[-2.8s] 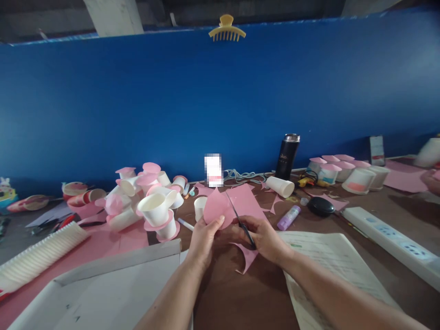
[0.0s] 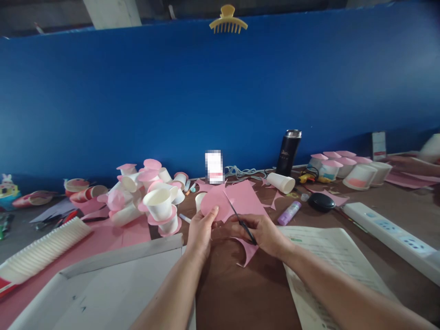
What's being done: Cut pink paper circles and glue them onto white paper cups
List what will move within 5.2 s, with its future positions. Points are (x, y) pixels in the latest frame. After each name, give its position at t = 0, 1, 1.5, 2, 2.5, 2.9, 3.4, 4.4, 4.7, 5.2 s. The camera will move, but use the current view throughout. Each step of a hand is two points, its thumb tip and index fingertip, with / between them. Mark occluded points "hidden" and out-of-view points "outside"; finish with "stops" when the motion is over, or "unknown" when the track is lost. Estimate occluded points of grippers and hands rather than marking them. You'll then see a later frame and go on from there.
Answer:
right hand: (233, 227)/(227, 223) (236, 226)/(229, 222) (234, 226)/(229, 224) (233, 228)/(227, 224) (233, 225)/(229, 222) (233, 227)/(231, 230) (233, 227)/(233, 232) (234, 225)/(230, 221) stops

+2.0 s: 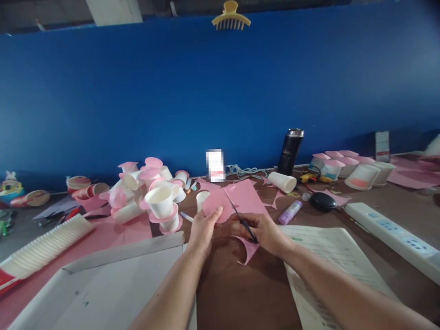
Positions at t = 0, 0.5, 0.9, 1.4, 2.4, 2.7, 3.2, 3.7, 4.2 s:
right hand: (234, 226)/(228, 222) (234, 224)/(230, 220) (234, 225)/(232, 228) (234, 225)/(234, 230) (235, 223)/(231, 220) stops

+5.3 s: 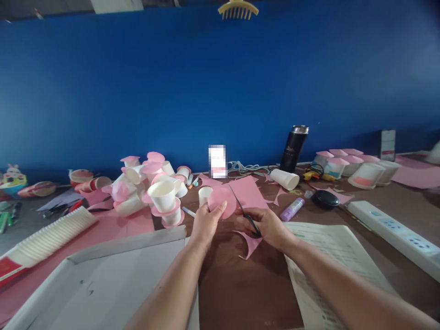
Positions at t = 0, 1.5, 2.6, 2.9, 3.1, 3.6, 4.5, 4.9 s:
right hand: (238, 218)/(234, 217) (237, 221)/(231, 219) (237, 220)/(233, 217) (240, 213)/(237, 210) (243, 208)/(239, 208) (239, 212)/(237, 213) (235, 220)/(230, 218) (236, 219)/(230, 217)

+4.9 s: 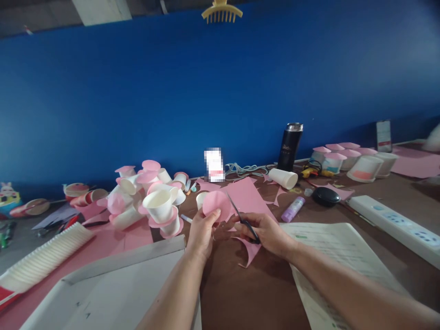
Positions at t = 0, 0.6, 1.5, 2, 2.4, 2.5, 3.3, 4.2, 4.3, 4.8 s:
right hand: (235, 226)/(228, 224) (234, 226)/(230, 224) (238, 217)/(237, 215) (235, 223)/(232, 223) (235, 223)/(232, 223) (235, 223)/(232, 222) (236, 223)/(235, 225) (237, 221)/(234, 219) (236, 222)/(234, 221) (234, 226)/(232, 224)

